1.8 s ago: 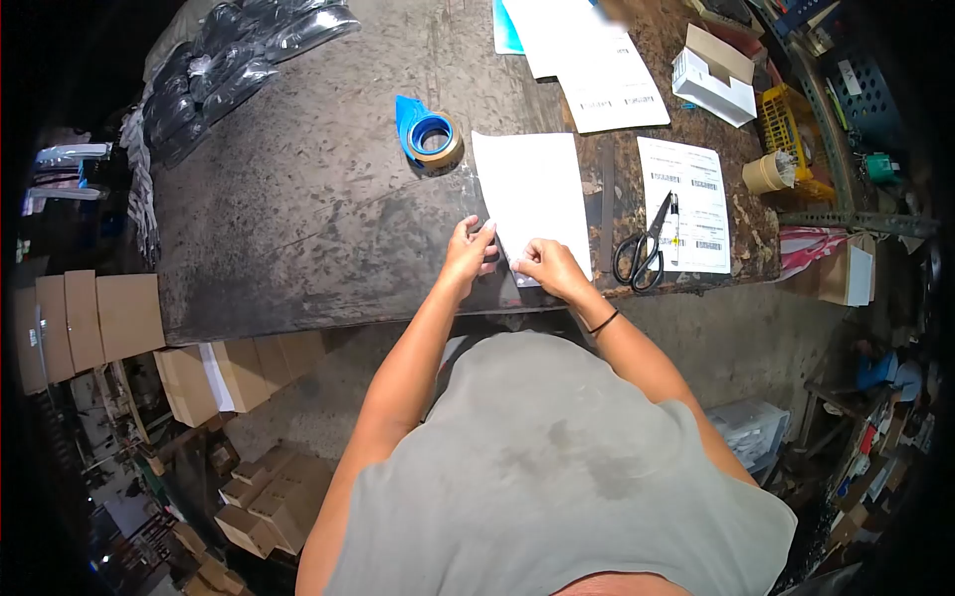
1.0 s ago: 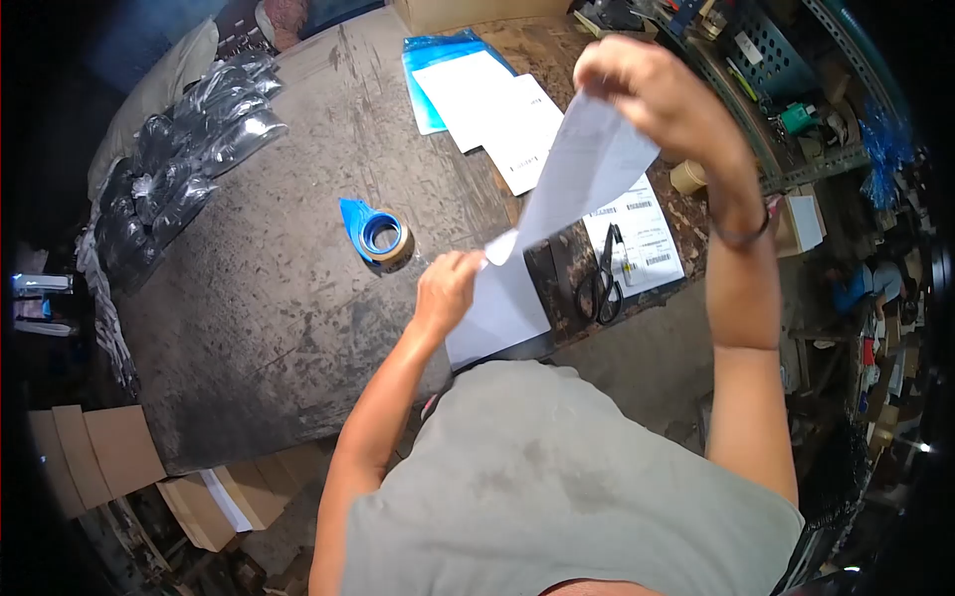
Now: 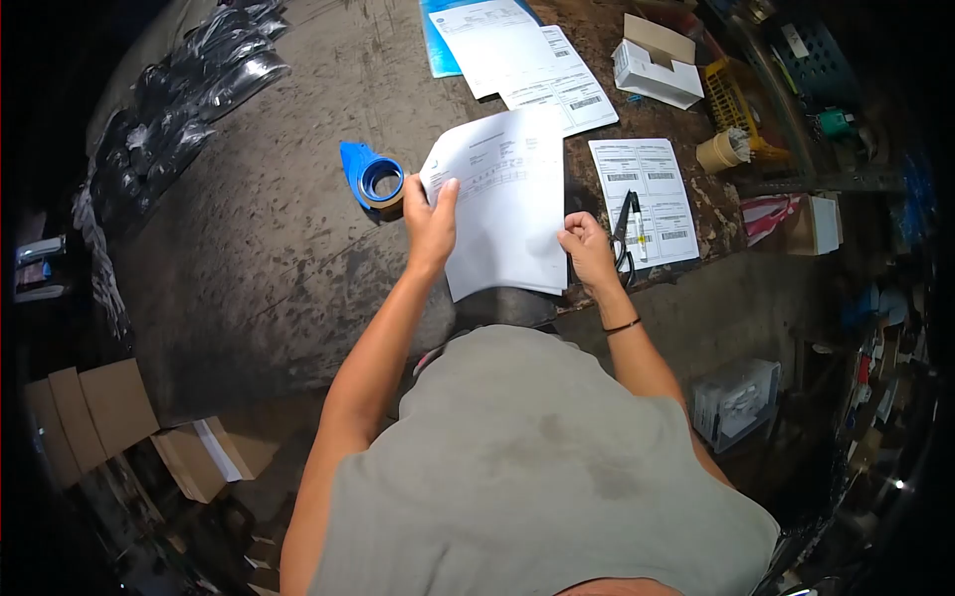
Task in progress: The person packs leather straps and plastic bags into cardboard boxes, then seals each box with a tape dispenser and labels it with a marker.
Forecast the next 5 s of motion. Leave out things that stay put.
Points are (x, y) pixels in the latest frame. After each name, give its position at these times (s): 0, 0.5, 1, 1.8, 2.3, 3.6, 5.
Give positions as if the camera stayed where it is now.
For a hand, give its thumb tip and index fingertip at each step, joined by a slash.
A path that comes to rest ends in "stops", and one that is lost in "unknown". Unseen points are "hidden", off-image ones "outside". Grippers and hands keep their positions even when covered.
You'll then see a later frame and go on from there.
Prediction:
stapled white paper document: (500, 201) (492, 204) (505, 242) stops
metal ruler: (576, 197) (576, 197) (576, 197) (578, 213) (552, 192) (545, 240) hidden
left hand: (451, 182)/(438, 180) (437, 196)/(417, 179) (478, 281)/(475, 253) (499, 307)/(495, 272) (500, 308)/(492, 272) (573, 303)/(566, 275) (856, 306)/(854, 302)
right hand: (558, 235)/(561, 227) (550, 226)/(550, 226) (551, 246)/(555, 238) (571, 237)/(587, 225) (567, 217)/(570, 207) (655, 423)/(656, 422) (820, 377)/(814, 375)

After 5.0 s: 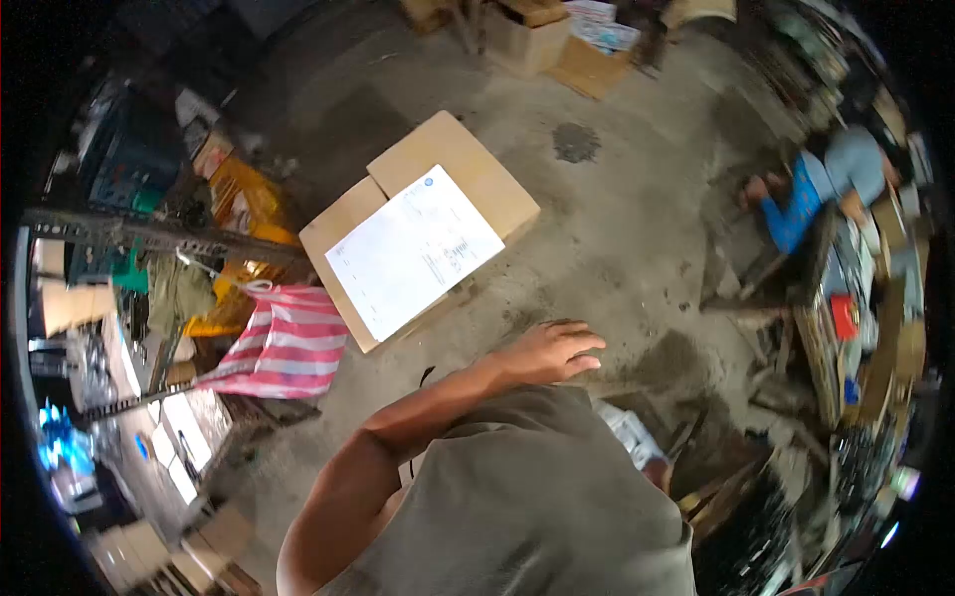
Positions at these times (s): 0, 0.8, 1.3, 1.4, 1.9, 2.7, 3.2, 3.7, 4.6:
left hand: (590, 359)/(592, 342) (488, 243)/(487, 260) (447, 281)/(448, 293) (445, 278)/(444, 293) (446, 273)/(452, 290) outside outside outside (151, 7)/(149, 11)
right hand: (701, 423)/(694, 419) (617, 132)/(620, 136) (527, 55)/(526, 59) (495, 65)/(494, 70) (436, 77)/(435, 83) (379, 6)/(378, 10) outside outside (241, 12)/(244, 13)

